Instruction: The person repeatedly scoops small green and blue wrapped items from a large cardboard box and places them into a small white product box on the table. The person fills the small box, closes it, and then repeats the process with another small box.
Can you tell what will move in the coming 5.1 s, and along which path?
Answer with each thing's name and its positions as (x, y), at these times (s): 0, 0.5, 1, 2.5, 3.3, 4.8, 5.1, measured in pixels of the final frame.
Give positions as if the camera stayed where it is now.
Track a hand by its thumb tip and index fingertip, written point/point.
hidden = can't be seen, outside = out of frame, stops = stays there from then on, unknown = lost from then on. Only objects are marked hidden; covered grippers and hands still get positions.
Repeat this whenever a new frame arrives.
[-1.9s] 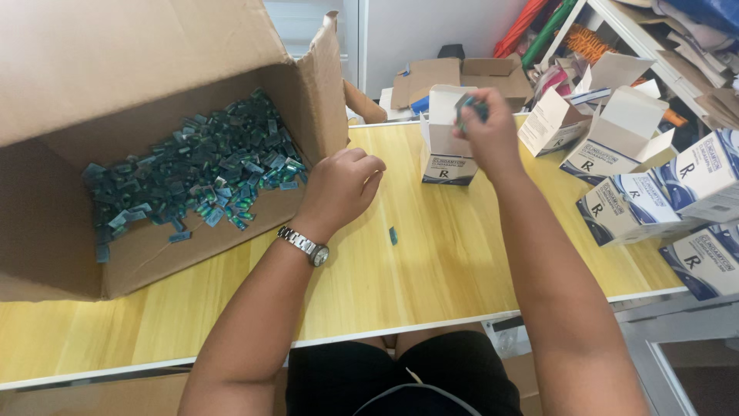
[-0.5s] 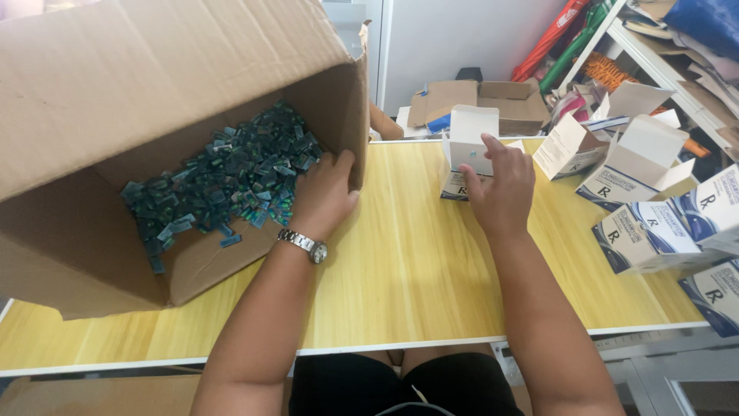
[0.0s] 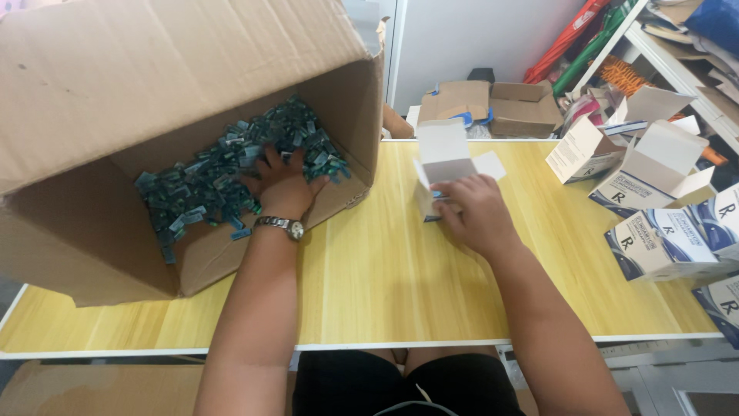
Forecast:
small white Rx product box: (446, 188) (423, 201) stops
handful of green-blue wrapped items: hidden (275, 137) (359, 190) (386, 204) (390, 212) (385, 212) (383, 212)
left hand: (329, 180)/(301, 151) (286, 135)/(281, 127) (358, 164)/(364, 165) (387, 181)/(402, 188) (394, 187)/(415, 195) (392, 185)/(406, 192) (389, 182)/(405, 190)
right hand: (438, 206)/(437, 190) (421, 214)/(420, 204) (408, 218)/(413, 206) (422, 188)/(430, 168) (439, 173)/(444, 171) (425, 187)/(434, 183) (417, 194)/(428, 179)

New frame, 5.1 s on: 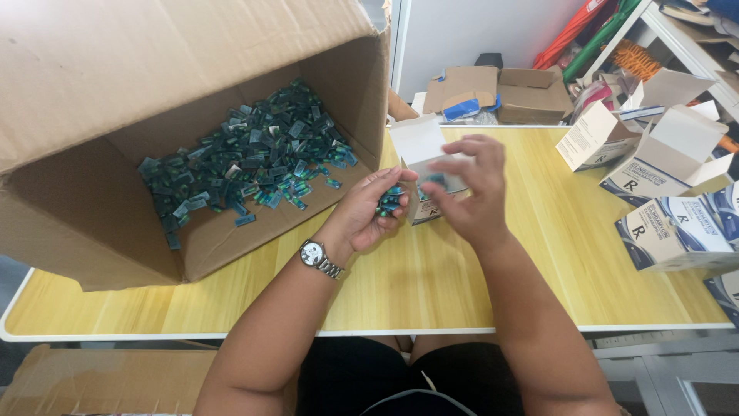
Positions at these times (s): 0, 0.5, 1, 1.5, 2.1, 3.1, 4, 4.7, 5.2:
handful of green-blue wrapped items: (389, 201) (390, 203) (394, 216) (386, 204) (389, 206) (384, 209) (395, 205) (391, 211) (391, 214)
left hand: (396, 170)/(412, 179) (393, 166)/(415, 182) (405, 177)/(426, 193) (389, 162)/(409, 180) (396, 166)/(416, 188) (396, 168)/(416, 187) (404, 175)/(411, 193) (398, 165)/(420, 188) (404, 168)/(419, 195)
right hand: (424, 182)/(435, 167) (430, 176)/(439, 171) (410, 203)/(411, 192) (412, 199)/(421, 178) (443, 163)/(451, 161) (441, 164)/(437, 162) (446, 162)/(445, 157) (426, 186)/(420, 176) (409, 214)/(407, 196)

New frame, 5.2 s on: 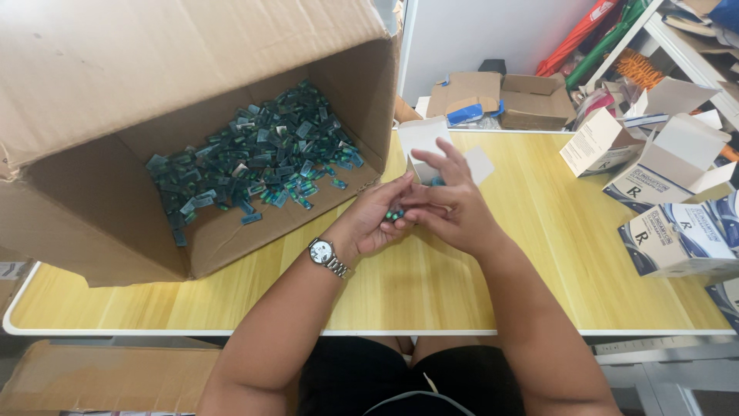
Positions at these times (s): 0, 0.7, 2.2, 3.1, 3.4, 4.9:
handful of green-blue wrapped items: hidden hidden hidden (311, 134) (386, 195) (381, 208)
left hand: (407, 169)/(421, 196) (389, 160)/(395, 187) (334, 165)/(302, 131) (322, 132)/(324, 131) (407, 187)/(406, 192) (404, 176)/(402, 186)
right hand: (412, 215)/(410, 197) (417, 209)/(423, 186) (437, 177)/(451, 166) (443, 167)/(445, 159) (421, 193)/(429, 176) (434, 191)/(433, 181)

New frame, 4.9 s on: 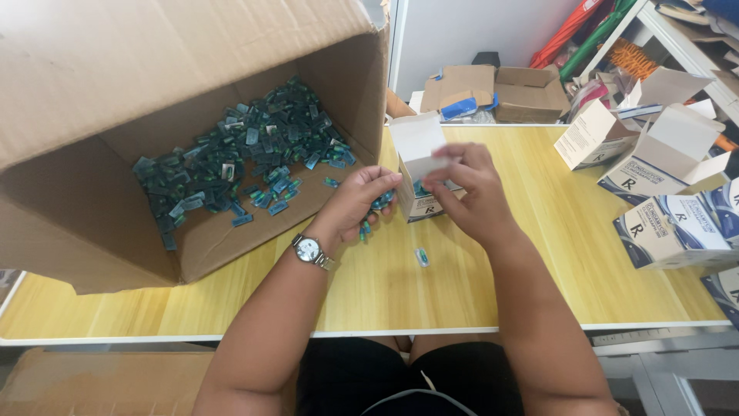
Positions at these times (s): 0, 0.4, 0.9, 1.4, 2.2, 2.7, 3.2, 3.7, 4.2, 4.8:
handful of green-blue wrapped items: (375, 208) (374, 202) (379, 205) (378, 205) (364, 190) (369, 195) (370, 197) (372, 196) (384, 207) (377, 199)
left hand: (397, 174)/(396, 184) (386, 168)/(384, 180) (390, 172)/(397, 184) (385, 175)/(395, 183) (360, 162)/(372, 168) (367, 167)/(379, 175) (367, 167)/(380, 175) (368, 170)/(381, 176) (394, 177)/(395, 182) (379, 166)/(381, 182)
right hand: (428, 189)/(426, 179) (416, 270)/(405, 261) (434, 162)/(426, 149) (420, 172)/(425, 159) (372, 224)/(373, 210) (421, 173)/(424, 163) (379, 233)/(375, 212) (413, 193)/(422, 175) (400, 206)/(406, 185) (409, 204)/(421, 178)

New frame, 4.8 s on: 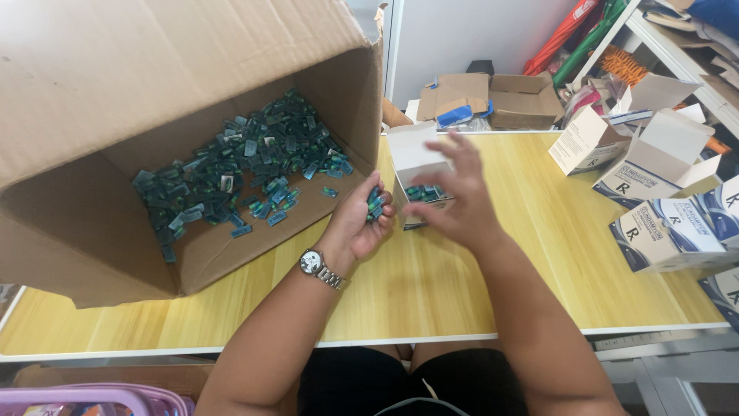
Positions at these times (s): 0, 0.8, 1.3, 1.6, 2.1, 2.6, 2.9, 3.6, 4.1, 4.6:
handful of green-blue wrapped items: (375, 205) (373, 209) (383, 221) (385, 211) (381, 217) (390, 217) (391, 221) (386, 218) stops
left hand: (377, 172)/(379, 187) (366, 179)/(372, 193) (385, 181)/(387, 198) (388, 180)/(390, 198) (387, 182)/(387, 200) (395, 181)/(403, 208) (392, 177)/(418, 214) (399, 191)/(412, 200) (401, 189)/(413, 199) (383, 175)/(396, 190)
right hand: (407, 209)/(419, 183) (407, 198)/(418, 188) (392, 222)/(387, 206) (423, 183)/(427, 171) (394, 222)/(389, 209) (440, 170)/(436, 158) (400, 213)/(399, 196) (432, 172)/(440, 165) (411, 198)/(417, 183) (389, 235)/(386, 211)

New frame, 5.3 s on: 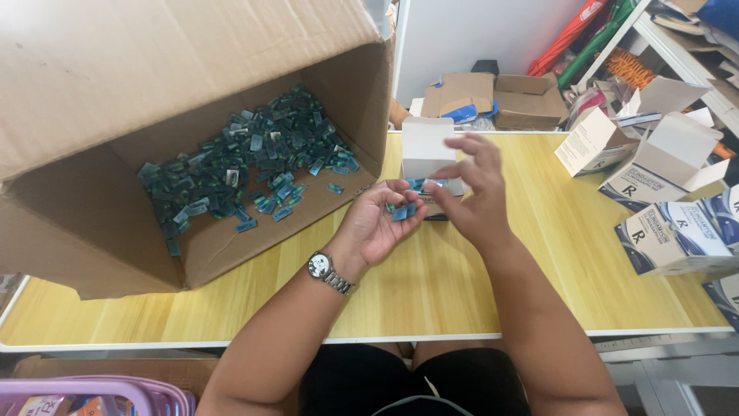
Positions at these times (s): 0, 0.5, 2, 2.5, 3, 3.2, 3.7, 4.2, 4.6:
small white Rx product box: (430, 187) (430, 187) (430, 187) (412, 185) (431, 187) stops
handful of green-blue wrapped items: hidden hidden hidden hidden (276, 147) (358, 177) (396, 201) stops
left hand: (399, 194)/(402, 186) (396, 193)/(399, 181) (380, 164)/(407, 164) (318, 176)/(289, 146) (291, 136)/(289, 135) (360, 159)/(371, 168) (398, 172)/(410, 185) (393, 170)/(413, 172) (394, 169)/(412, 171)
right hand: (427, 187)/(436, 175) (407, 215)/(407, 204) (401, 208)/(420, 180) (415, 207)/(410, 190) (433, 185)/(438, 176) (415, 195)/(419, 172) (404, 204)/(418, 185) (414, 188)/(419, 182) (440, 172)/(451, 169)

